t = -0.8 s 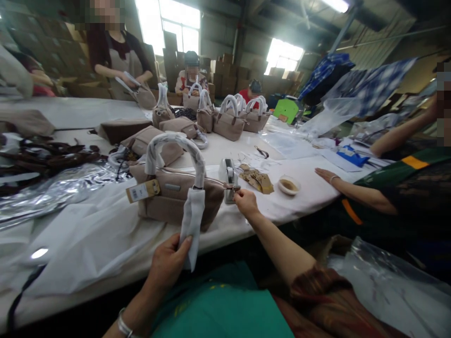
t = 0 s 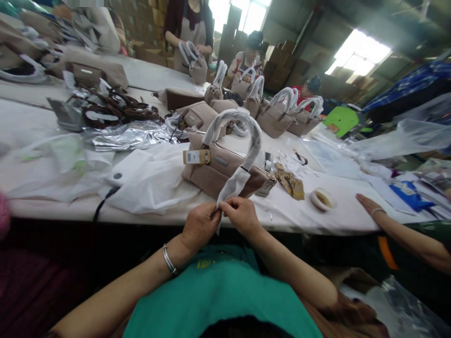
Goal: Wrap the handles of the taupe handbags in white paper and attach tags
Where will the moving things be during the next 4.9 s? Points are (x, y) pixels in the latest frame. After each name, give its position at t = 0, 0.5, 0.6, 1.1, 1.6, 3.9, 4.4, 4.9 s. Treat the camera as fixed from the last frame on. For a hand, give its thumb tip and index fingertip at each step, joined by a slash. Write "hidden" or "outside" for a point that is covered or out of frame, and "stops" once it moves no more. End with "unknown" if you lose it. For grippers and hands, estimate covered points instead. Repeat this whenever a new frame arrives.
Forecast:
taupe handbag: (275, 121) (275, 121) (275, 121) (275, 121) (275, 121) (275, 121) (269, 116) (261, 109)
folded white paper wrap: (231, 191) (234, 187) (233, 187) (226, 195) (219, 203) (369, 192) stops
left hand: (220, 210)/(218, 219) (219, 212)/(220, 218) (220, 212)/(220, 217) (226, 210)/(226, 214) (229, 210)/(228, 212) (316, 135)/(317, 130) unknown
right hand: (220, 203)/(222, 212) (224, 202)/(228, 211) (224, 202)/(227, 212) (228, 206)/(231, 208) (234, 212)/(237, 219) (430, 121)/(417, 125) (338, 159)/(329, 162) (334, 158)/(328, 159)

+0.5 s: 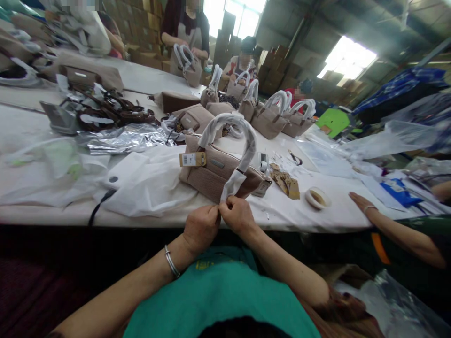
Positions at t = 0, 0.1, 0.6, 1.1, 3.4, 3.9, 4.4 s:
taupe handbag: (269, 123) (269, 123) (269, 123) (269, 123) (269, 123) (263, 118) (256, 111)
folded white paper wrap: (231, 188) (230, 188) (224, 197) (217, 204) (362, 190) stops
left hand: (217, 213)/(217, 218) (217, 212)/(218, 217) (223, 211)/(223, 214) (227, 210)/(226, 212) (309, 135)/(310, 131) unknown
right hand: (221, 202)/(225, 212) (221, 203)/(224, 212) (225, 207)/(228, 208) (231, 212)/(234, 219) (413, 121)/(401, 125) (331, 159)/(322, 162) (327, 158)/(321, 158)

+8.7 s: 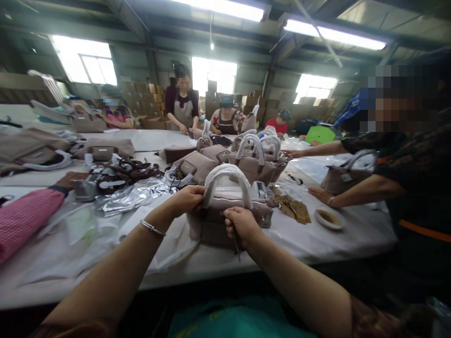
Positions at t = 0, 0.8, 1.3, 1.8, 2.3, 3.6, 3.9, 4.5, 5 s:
brown hang tag: (236, 240) (225, 226) (219, 227) (213, 226) (213, 225) (212, 216) (214, 216) (215, 215) (211, 230)
left hand: (206, 201)/(209, 202) (214, 199)/(212, 202) (196, 196)/(196, 199) (209, 209)/(210, 212) (207, 210)/(210, 213) (207, 201)/(208, 207) (209, 200)/(210, 206) (209, 203)/(212, 207) (172, 245)/(177, 246)
right hand: (223, 213)/(227, 215) (211, 199)/(213, 202) (218, 199)/(217, 202) (212, 207)/(211, 201) (209, 202)/(208, 206) (210, 195)/(212, 195) (210, 196)/(212, 197) (209, 201)/(210, 203) (221, 208)/(218, 202)

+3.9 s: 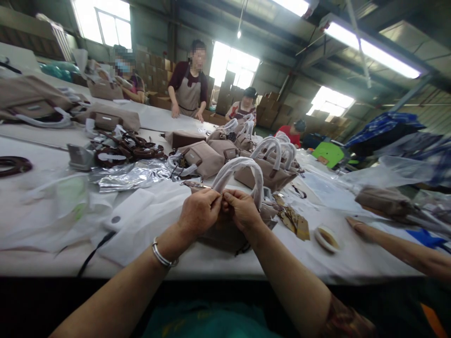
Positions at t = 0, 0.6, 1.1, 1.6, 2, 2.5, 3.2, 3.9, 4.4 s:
taupe handbag: (233, 227) (233, 227) (234, 223) (236, 222) (236, 220) (236, 218) (237, 223) (246, 229) (238, 227)
brown hang tag: (223, 218) (223, 217) (215, 236) stops
white plastic handle tie: hidden hidden hidden hidden hidden (144, 179) (153, 183) (227, 197) (258, 174)
white drawstring dust bag: (144, 222) (144, 222) (157, 215) (163, 218) (164, 222) stops
left hand: (220, 199)/(219, 205) (220, 202)/(221, 207) (169, 237)/(173, 239) (172, 210)/(172, 212) (163, 195)/(165, 195) (163, 189)/(164, 190) (157, 182)/(152, 187) (229, 188)/(222, 191) (258, 168)/(247, 171)
right hand: (223, 195)/(224, 196) (220, 200)/(220, 202) (231, 210)/(228, 203) (232, 212)/(228, 206) (231, 212)/(228, 207) (231, 211)/(227, 207) (233, 211)/(228, 208) (233, 207)/(229, 215) (259, 199)/(256, 205)

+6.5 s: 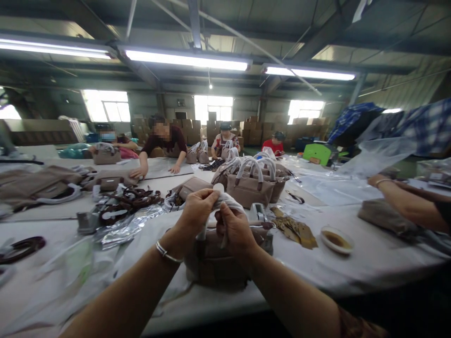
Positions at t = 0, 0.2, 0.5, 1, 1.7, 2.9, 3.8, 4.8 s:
taupe handbag: (222, 255) (219, 256) (220, 256) (218, 254) (216, 255) (223, 253) (222, 242) (222, 242)
white plastic handle tie: (219, 195) (223, 203) (223, 199) (223, 195) (225, 201) (226, 186) (227, 179) (227, 179)
left hand: (221, 192)/(221, 198) (221, 194)/(221, 197) (222, 194)/(223, 199) (218, 196)/(217, 195) (217, 198)/(217, 198) (225, 205)/(226, 204) (247, 246)/(247, 249) (257, 249)/(247, 251)
right hand: (221, 206)/(221, 214) (225, 226)/(226, 213) (229, 211)/(219, 204) (219, 197)/(221, 193) (221, 186)/(227, 196) (238, 174)/(238, 180) (256, 248)/(254, 250) (267, 239)/(262, 228)

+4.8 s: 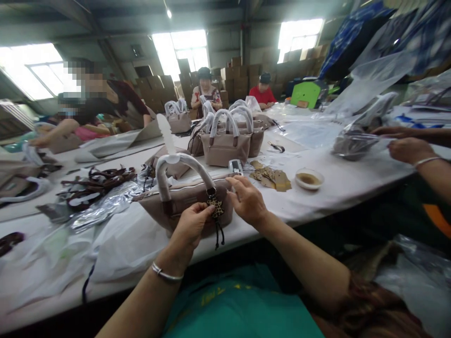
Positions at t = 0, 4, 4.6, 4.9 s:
white paper sheet: hidden (301, 249) (231, 229) (235, 230)
left hand: (218, 206)/(211, 209) (213, 205)/(217, 206) (215, 206)/(216, 205) (220, 203)/(220, 205)
right hand: (230, 194)/(225, 185) (293, 215)/(292, 210) (246, 197)/(227, 201) (235, 228)/(233, 212)

